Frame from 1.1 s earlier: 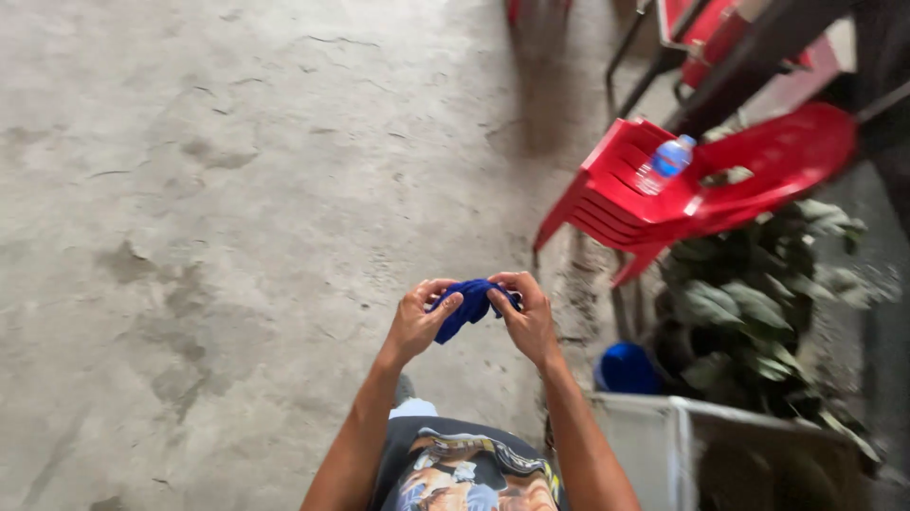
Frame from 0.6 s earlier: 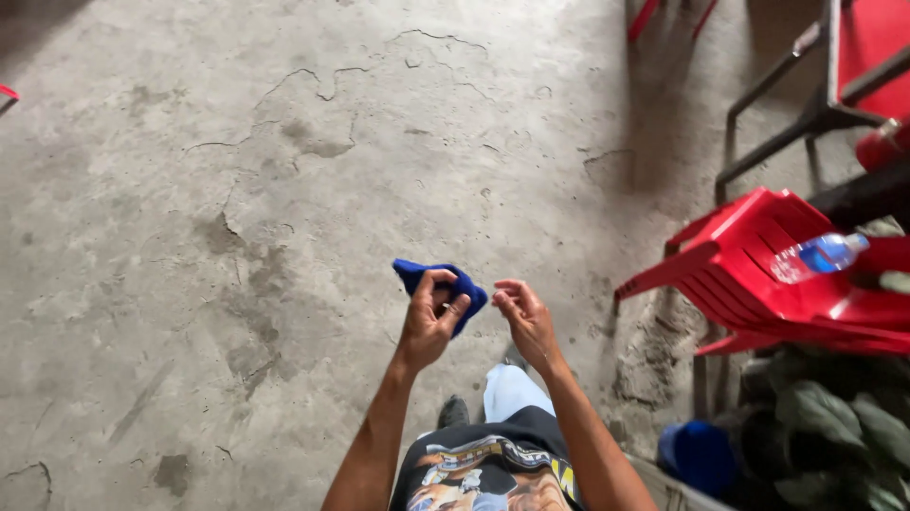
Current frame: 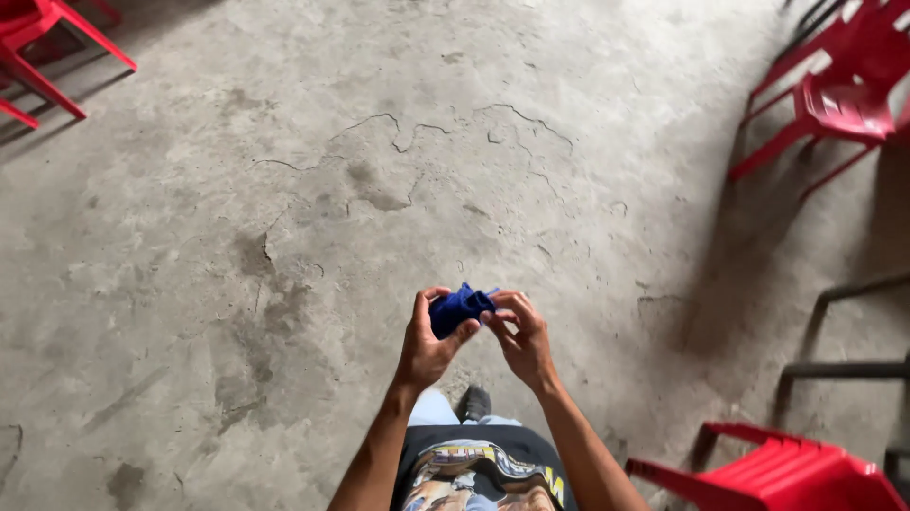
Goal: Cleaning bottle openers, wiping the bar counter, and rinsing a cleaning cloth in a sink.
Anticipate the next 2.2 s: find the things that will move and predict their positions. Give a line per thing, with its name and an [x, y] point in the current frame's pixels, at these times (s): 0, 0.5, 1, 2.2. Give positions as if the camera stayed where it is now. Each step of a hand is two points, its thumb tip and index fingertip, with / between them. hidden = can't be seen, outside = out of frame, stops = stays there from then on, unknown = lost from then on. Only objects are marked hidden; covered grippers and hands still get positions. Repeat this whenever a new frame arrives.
blue cleaning cloth: [459, 308] [483, 259] [488, 207] [416, 243]
left hand: [471, 320]/[449, 294] [431, 256]/[438, 249] [454, 202]/[445, 211] [379, 260]/[382, 228]
right hand: [482, 317]/[486, 310] [522, 226]/[522, 222] [538, 191]/[533, 177] [462, 247]/[455, 237]

